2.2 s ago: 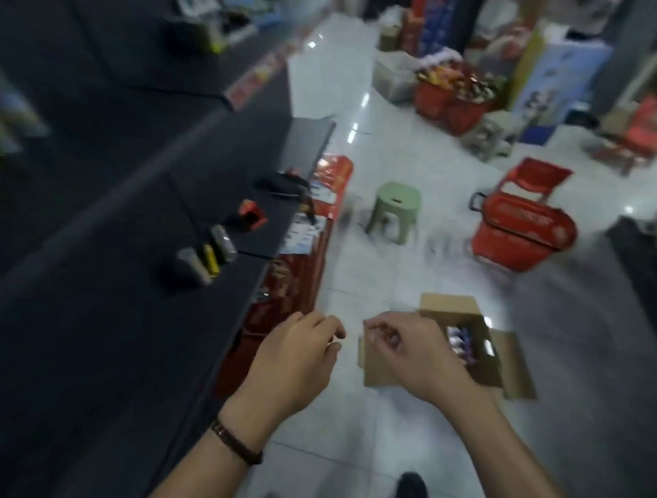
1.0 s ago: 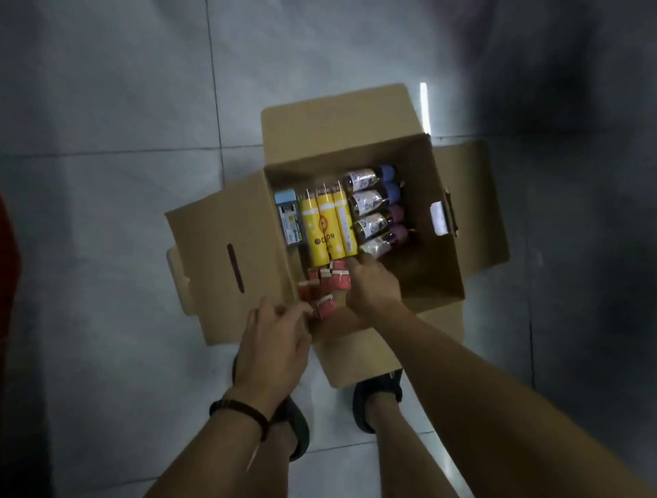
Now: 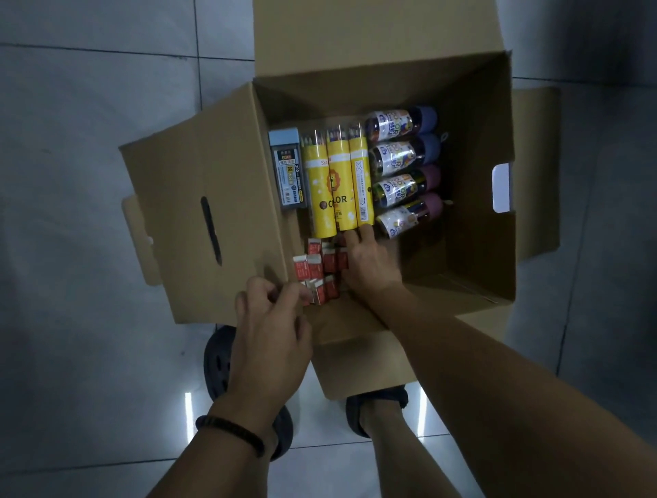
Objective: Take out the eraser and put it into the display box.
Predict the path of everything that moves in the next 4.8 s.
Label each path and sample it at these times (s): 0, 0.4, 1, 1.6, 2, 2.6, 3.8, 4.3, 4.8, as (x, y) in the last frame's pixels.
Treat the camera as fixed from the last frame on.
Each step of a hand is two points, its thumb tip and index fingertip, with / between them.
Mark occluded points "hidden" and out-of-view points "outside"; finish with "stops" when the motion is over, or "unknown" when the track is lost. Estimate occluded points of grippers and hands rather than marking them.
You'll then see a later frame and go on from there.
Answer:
left hand: (306, 315)/(309, 294) (308, 308)/(309, 295) (307, 307)/(307, 290) (308, 311)/(302, 290) (294, 302)/(300, 291) unknown
right hand: (348, 261)/(346, 237) (340, 268)/(355, 237) (315, 261)/(333, 244) (309, 252)/(316, 250) (320, 260)/(323, 262) unknown

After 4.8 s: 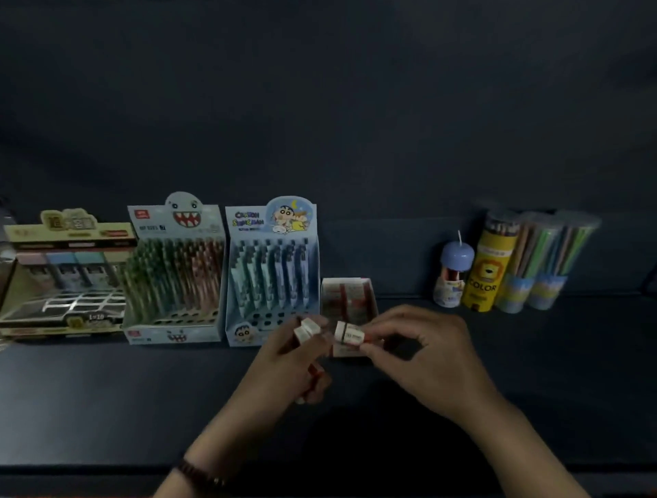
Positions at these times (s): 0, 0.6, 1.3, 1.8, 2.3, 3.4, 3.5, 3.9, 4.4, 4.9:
red and white eraser: (311, 328) (301, 307) (294, 306) (328, 298) hidden hidden hidden hidden hidden hidden
red and white eraser: (302, 335) (282, 309) (272, 305) (297, 323) (316, 321) (313, 313) (317, 311) (336, 304) hidden hidden
red and white eraser: (286, 453) (278, 342) (273, 345) (290, 345) hidden hidden hidden (286, 318) (291, 304) (312, 308)
left hand: (327, 332)/(329, 340) (294, 301)/(316, 303) (289, 298)/(305, 295) (300, 304)/(318, 306) (313, 315)/(321, 319) (308, 314)/(317, 303) (308, 317)/(314, 296) (304, 330)/(291, 291) (295, 309)/(290, 294) (296, 309)/(309, 302)
right hand: (366, 347)/(363, 332) (346, 307)/(341, 306) (304, 323)/(312, 297) (336, 317)/(334, 298) (363, 302)/(361, 305) (325, 314)/(322, 309) (328, 315)/(328, 307) (344, 309)/(339, 298) (338, 318)/(336, 314) (328, 313)/(318, 287)

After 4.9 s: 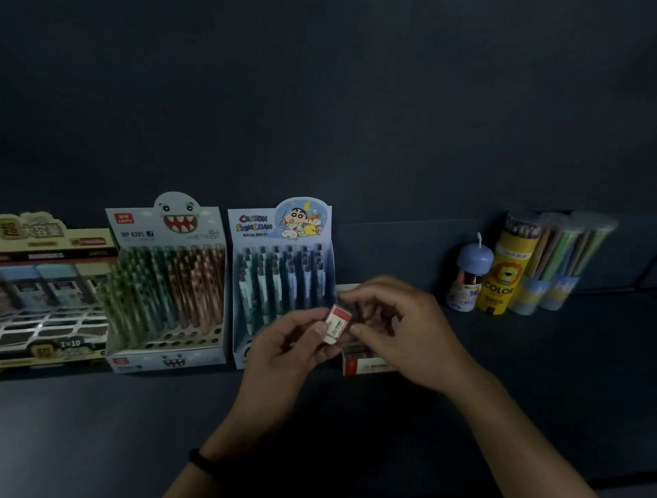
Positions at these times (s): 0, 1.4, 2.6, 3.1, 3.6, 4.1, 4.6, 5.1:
left hand: (318, 325)/(332, 316) (355, 365)/(367, 355) unknown
right hand: (356, 328)/(345, 300) (387, 327)/(390, 336) unknown

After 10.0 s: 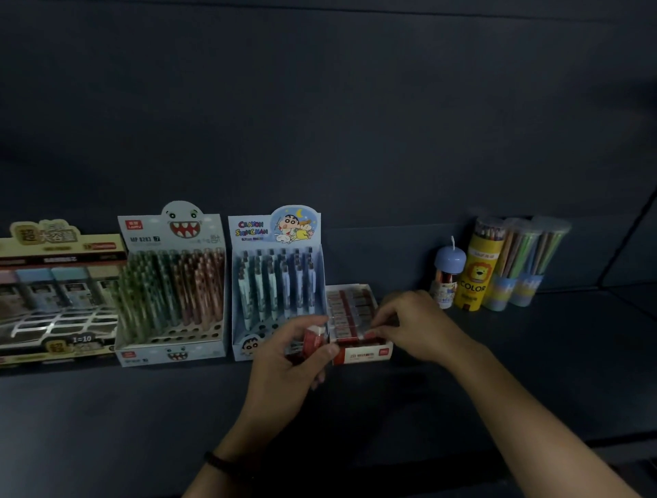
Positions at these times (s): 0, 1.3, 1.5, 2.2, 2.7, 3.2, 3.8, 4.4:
red and white eraser: (315, 340) (350, 335) (345, 338) hidden hidden hidden hidden hidden
left hand: (329, 342)/(327, 319) (327, 351)/(333, 336) (329, 357)/(338, 336) (336, 359)/(341, 348) outside unknown
right hand: (370, 332)/(370, 329) (362, 336)/(358, 331) (355, 340)/(350, 338) (430, 369)/(413, 360) outside unknown

